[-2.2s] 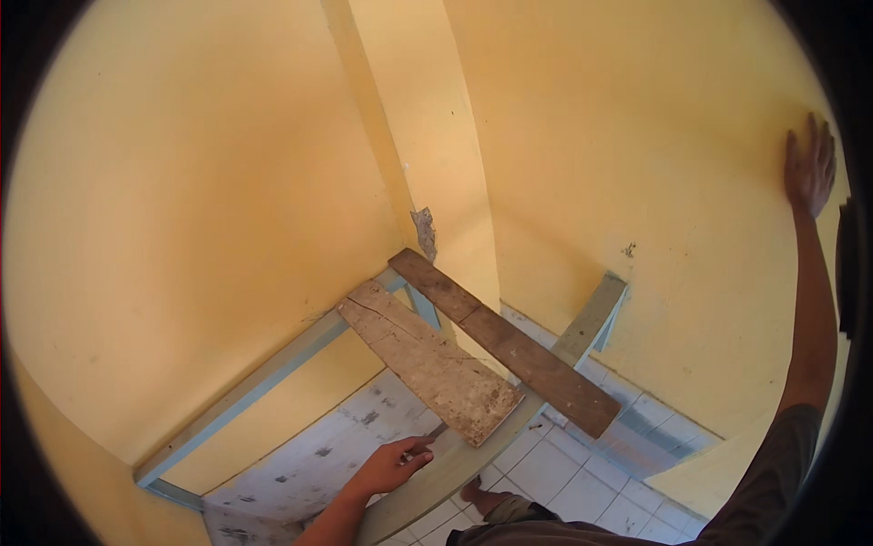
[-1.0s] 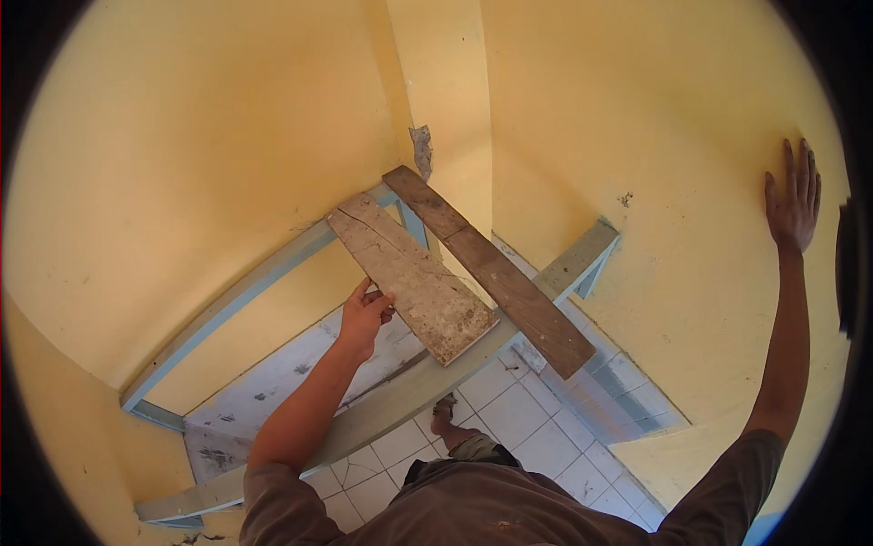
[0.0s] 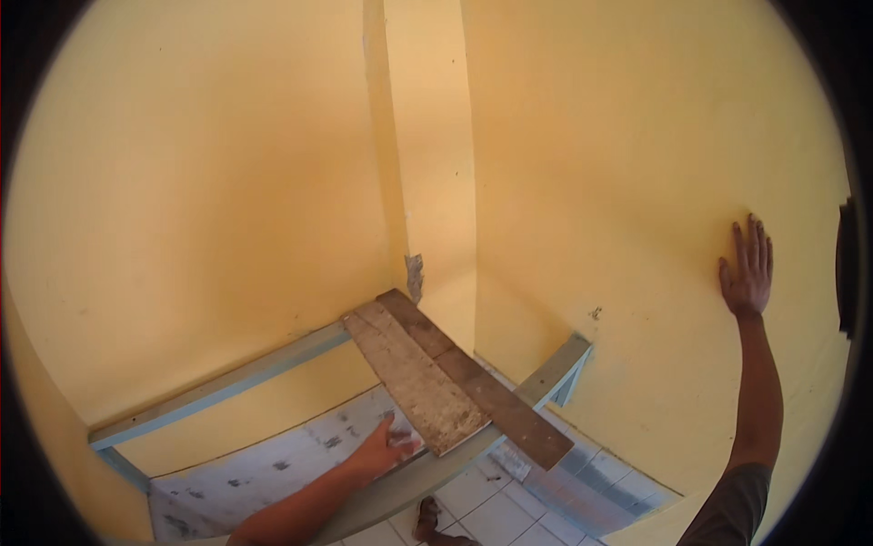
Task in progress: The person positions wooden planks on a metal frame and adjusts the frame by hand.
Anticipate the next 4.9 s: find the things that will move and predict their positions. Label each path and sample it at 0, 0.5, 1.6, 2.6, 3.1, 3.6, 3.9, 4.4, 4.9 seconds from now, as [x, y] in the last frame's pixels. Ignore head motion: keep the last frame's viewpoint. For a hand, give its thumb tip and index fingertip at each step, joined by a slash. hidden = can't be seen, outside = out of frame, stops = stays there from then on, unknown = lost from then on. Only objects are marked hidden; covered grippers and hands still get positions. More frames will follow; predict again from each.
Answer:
left hand: [416, 442]/[391, 418] [400, 519]/[406, 476] [403, 514]/[410, 485] [403, 512]/[408, 484] [398, 510]/[409, 479] stops
right hand: [732, 253]/[740, 220] [730, 242]/[739, 214] [727, 218]/[728, 186] stops

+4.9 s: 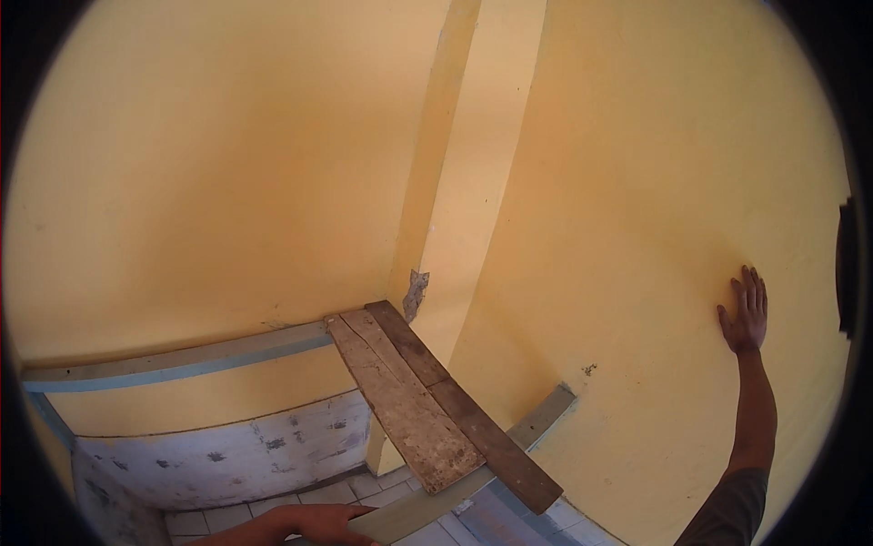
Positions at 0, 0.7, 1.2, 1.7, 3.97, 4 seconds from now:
right hand: [728, 304]/[737, 279] [726, 308]/[737, 281] [723, 311]/[738, 280] [723, 314]/[739, 284] [714, 326]/[737, 291] [714, 326]/[737, 291]

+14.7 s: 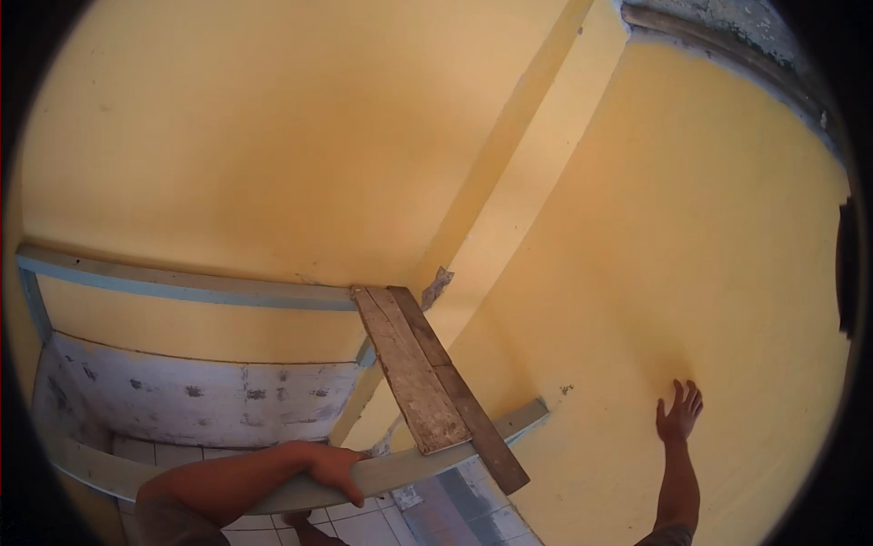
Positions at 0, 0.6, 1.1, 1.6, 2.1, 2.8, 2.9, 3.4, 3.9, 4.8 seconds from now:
right hand: [664, 403]/[680, 383] [739, 335]/[736, 351] [741, 339]/[740, 355] [741, 341]/[736, 355] [739, 341]/[733, 354] [739, 342]/[732, 354] [738, 342]/[731, 354] [739, 343]/[732, 355] [737, 345]/[730, 357] [733, 353]/[725, 364]

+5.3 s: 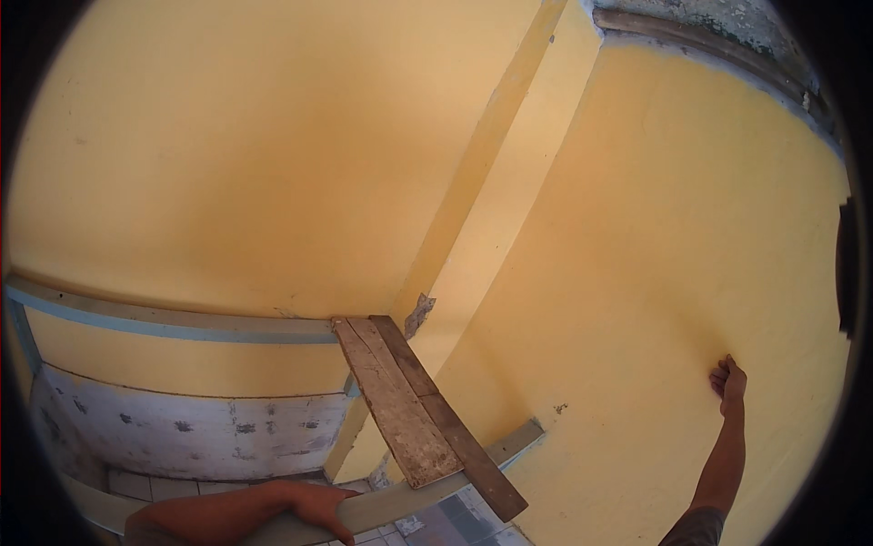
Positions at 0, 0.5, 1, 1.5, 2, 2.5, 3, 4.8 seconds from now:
right hand: [730, 353]/[723, 365] [727, 360]/[719, 371] [723, 367]/[715, 376] [720, 372]/[711, 382] [714, 379]/[705, 389] [713, 378]/[704, 387] [737, 339]/[732, 352] [721, 368]/[712, 377]

